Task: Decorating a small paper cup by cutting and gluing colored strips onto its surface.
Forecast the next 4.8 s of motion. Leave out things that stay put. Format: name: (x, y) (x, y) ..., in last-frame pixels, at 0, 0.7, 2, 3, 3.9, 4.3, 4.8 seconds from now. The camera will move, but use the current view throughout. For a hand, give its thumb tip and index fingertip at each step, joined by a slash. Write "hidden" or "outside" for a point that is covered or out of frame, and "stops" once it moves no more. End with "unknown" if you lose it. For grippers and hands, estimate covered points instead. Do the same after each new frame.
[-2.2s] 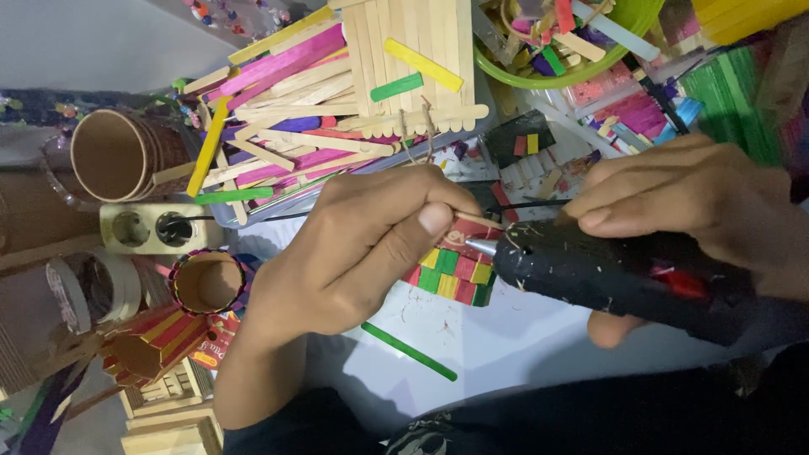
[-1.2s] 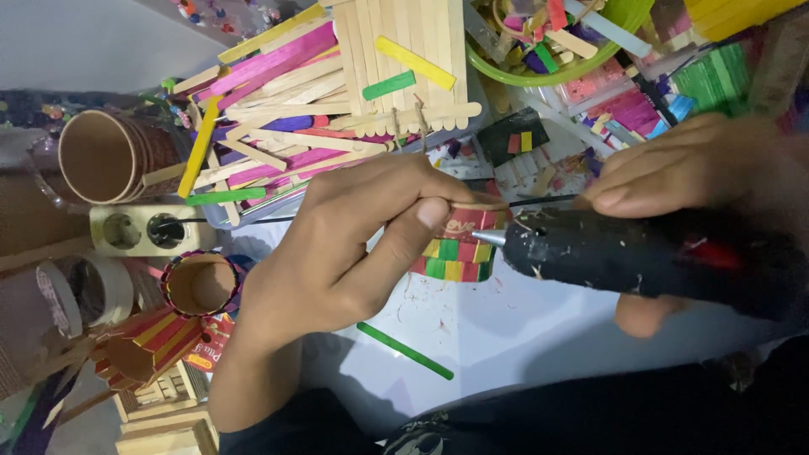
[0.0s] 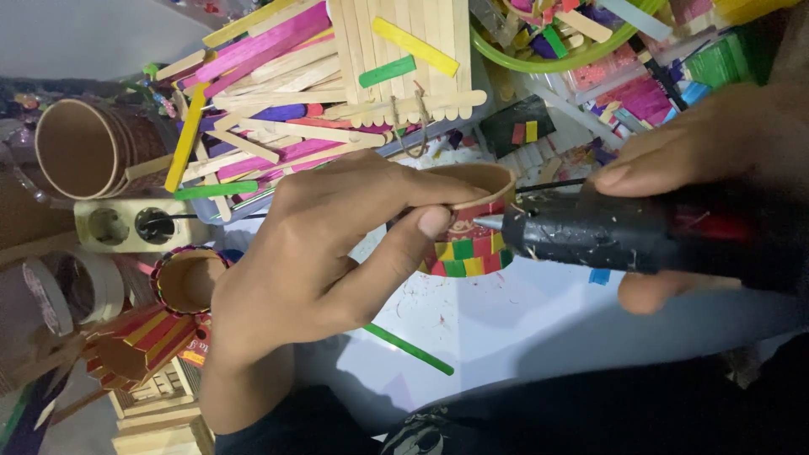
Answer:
paper cup with colored checker tiles: (466, 220) (462, 206) (462, 205) (457, 197) (457, 192) stops
black hot glue gun: (645, 233) (644, 238) (640, 241) (630, 258) (628, 267) (624, 270) (615, 261)
left hand: (438, 218)/(481, 187) (430, 215)/(470, 198) stops
right hand: (660, 311)/(593, 182) (659, 316)/(596, 186) (683, 311)/(594, 180) (640, 336)/(602, 187) (712, 347)/(597, 210) (623, 330)/(611, 269) (657, 333)/(581, 184)

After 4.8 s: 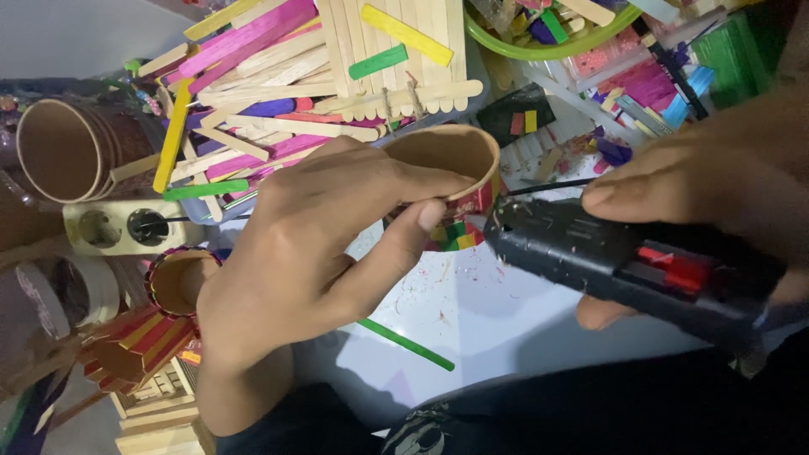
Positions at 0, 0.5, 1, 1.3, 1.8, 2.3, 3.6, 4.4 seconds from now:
paper cup with colored checker tiles: (450, 186) (446, 184) (446, 183) (440, 179) (448, 184) (439, 180) (402, 165) (403, 166)
black hot glue gun: (619, 260) (620, 248) (632, 238) (619, 250) (632, 237) (632, 277) (491, 282) (491, 282)
left hand: (431, 209)/(462, 193) (430, 203)/(461, 187) (432, 203)/(458, 184) (424, 199)/(448, 185) (433, 203)/(462, 184) (417, 197)/(444, 175) (364, 173)/(390, 154) (368, 180)/(389, 166)
right hand: (661, 327)/(582, 175) (630, 310)/(594, 170) (619, 304)/(603, 162) (604, 311)/(595, 175) (739, 323)/(599, 168) (706, 340)/(587, 202) (545, 125)/(557, 106) (547, 128)/(568, 119)

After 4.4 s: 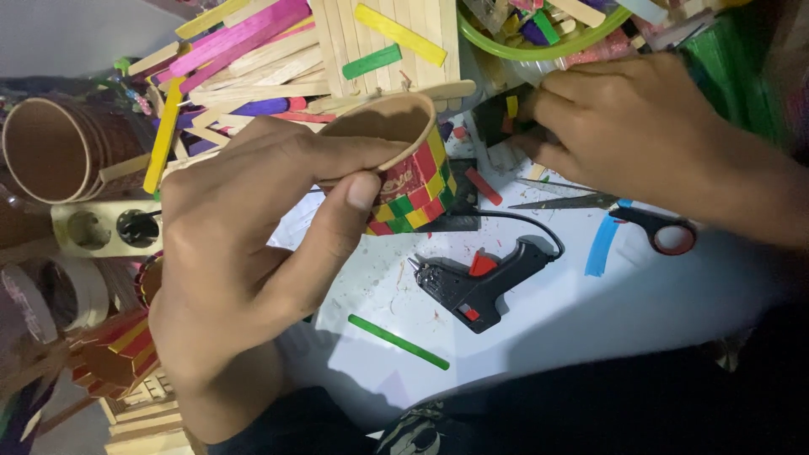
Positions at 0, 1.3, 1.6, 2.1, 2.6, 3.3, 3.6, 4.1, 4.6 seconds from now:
paper cup with colored checker tiles: (399, 164) (489, 186) (491, 187) (491, 190) (491, 189) (493, 192) (492, 188) (491, 186) (457, 164)
small green stick piece: hidden (534, 206) (520, 206) (515, 207) (511, 206) (515, 206) (517, 201) (517, 200) (479, 169)
left hand: (365, 178)/(385, 164) (455, 203)/(498, 190) (463, 200)/(506, 183) (466, 203)/(509, 185) (466, 207)/(508, 186) (471, 208)/(517, 181) (462, 208)/(504, 187) (469, 206)/(514, 185) (429, 176)/(464, 152)
right hand: (540, 128)/(561, 119) (559, 223)/(525, 191) (546, 227)/(529, 190) (550, 229)/(518, 193) (531, 221)/(513, 190) (535, 219)/(520, 189) (558, 198)/(546, 162) (566, 208)/(545, 173) (624, 253)/(586, 247)

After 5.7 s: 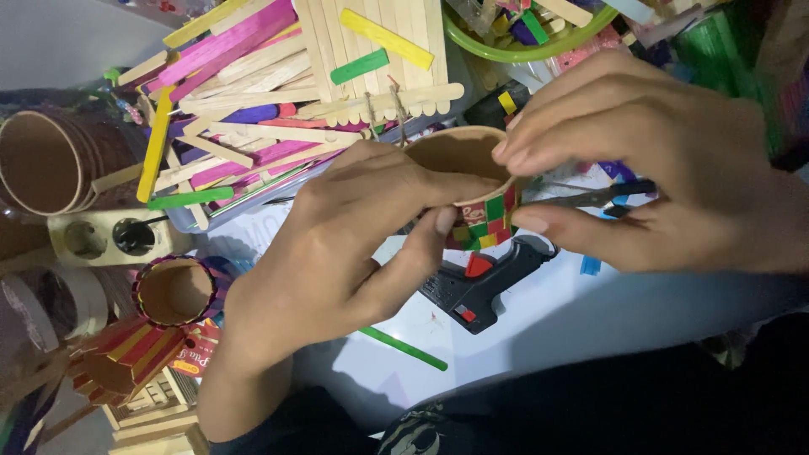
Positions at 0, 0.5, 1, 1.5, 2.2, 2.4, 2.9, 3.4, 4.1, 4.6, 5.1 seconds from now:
paper cup with colored checker tiles: (470, 186) (485, 166) (481, 162) (488, 172) (499, 171) (496, 168) (481, 164) (487, 141) (496, 133) (483, 165) (479, 190)
small green stick piece: (496, 207) (499, 208) (501, 208) (504, 208) (514, 179) (510, 172) (494, 159) hidden hidden hidden hidden
left hand: (445, 211)/(486, 195) (494, 217)/(487, 211) (498, 215)/(493, 215) (510, 235)/(504, 181) (489, 216)/(502, 148) (496, 218)/(504, 148) (490, 206)/(482, 131) (502, 218)/(478, 128) (502, 205)/(486, 128) (495, 314)/(458, 92) (521, 248)/(524, 141)
right hand: (507, 224)/(511, 164) (509, 220)/(505, 197) (511, 218)/(505, 211) (519, 206)/(511, 185) (565, 166)/(547, 134) (532, 190)/(534, 144) (492, 223)/(489, 179) (499, 233)/(528, 103) (480, 207)/(505, 74) (490, 244)/(523, 95) (496, 253)/(481, 151)

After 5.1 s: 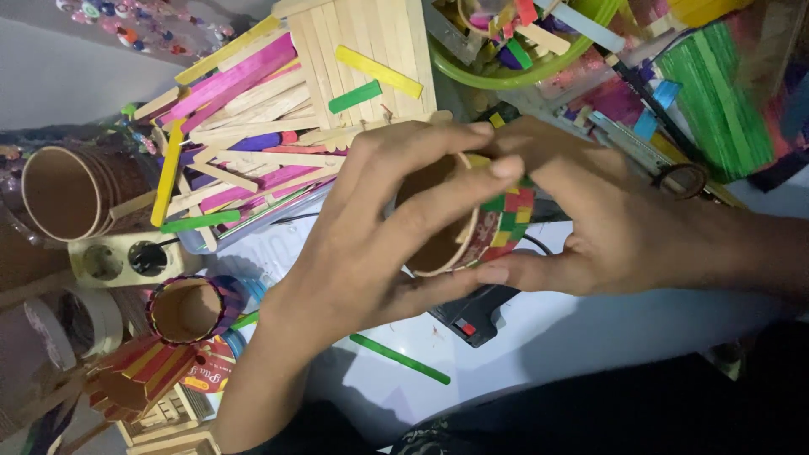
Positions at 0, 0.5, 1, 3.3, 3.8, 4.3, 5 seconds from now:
paper cup with colored checker tiles: (465, 212) (376, 220) (397, 202) (406, 230) (399, 223) stops
black hot glue gun: (474, 310) (462, 308) (460, 355) (577, 240) (562, 238) stops
small green stick piece: hidden (380, 234) (428, 208) (430, 225) (431, 216) stops
left hand: (506, 267)/(501, 170) (386, 259)/(377, 162) (382, 256)/(396, 192) (350, 250)/(413, 218) (383, 239)/(404, 200) (378, 227)/(413, 200) (360, 237)/(405, 204)
right hand: (484, 271)/(468, 175) (508, 318)/(444, 285) (502, 346)/(454, 327) (593, 267)/(539, 203) (567, 281)/(533, 197) (576, 282)/(536, 192) (580, 283)/(533, 192)

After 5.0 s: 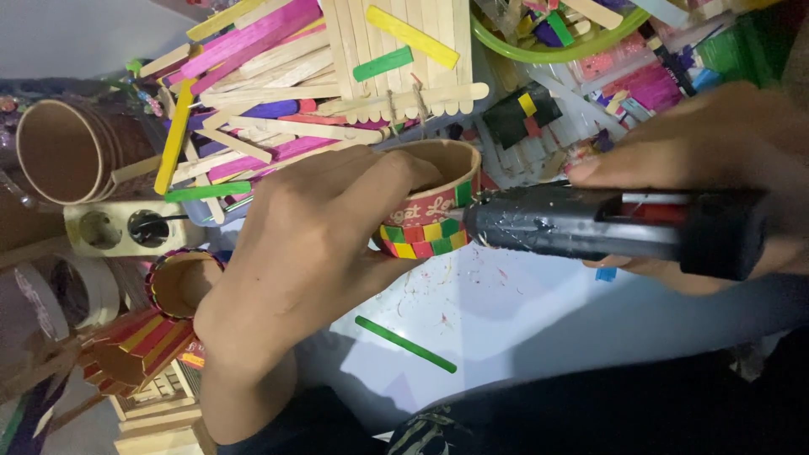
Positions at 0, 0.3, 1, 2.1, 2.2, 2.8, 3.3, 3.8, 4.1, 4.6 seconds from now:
left hand: (384, 212)/(440, 176) (383, 205)/(433, 181) (402, 198)/(432, 184) (392, 208)/(430, 186) (392, 208)/(443, 178) (376, 215)/(436, 181) (384, 217)/(443, 182) (398, 202)/(443, 182) (384, 207)/(435, 185) (395, 207)/(446, 178)
right hand: (607, 273)/(569, 174) (618, 271)/(573, 175) (623, 275)/(571, 172) (615, 279)/(562, 166) (620, 283)/(561, 166) (633, 277)/(567, 159) (609, 265)/(569, 169) (630, 285)/(567, 174) stops

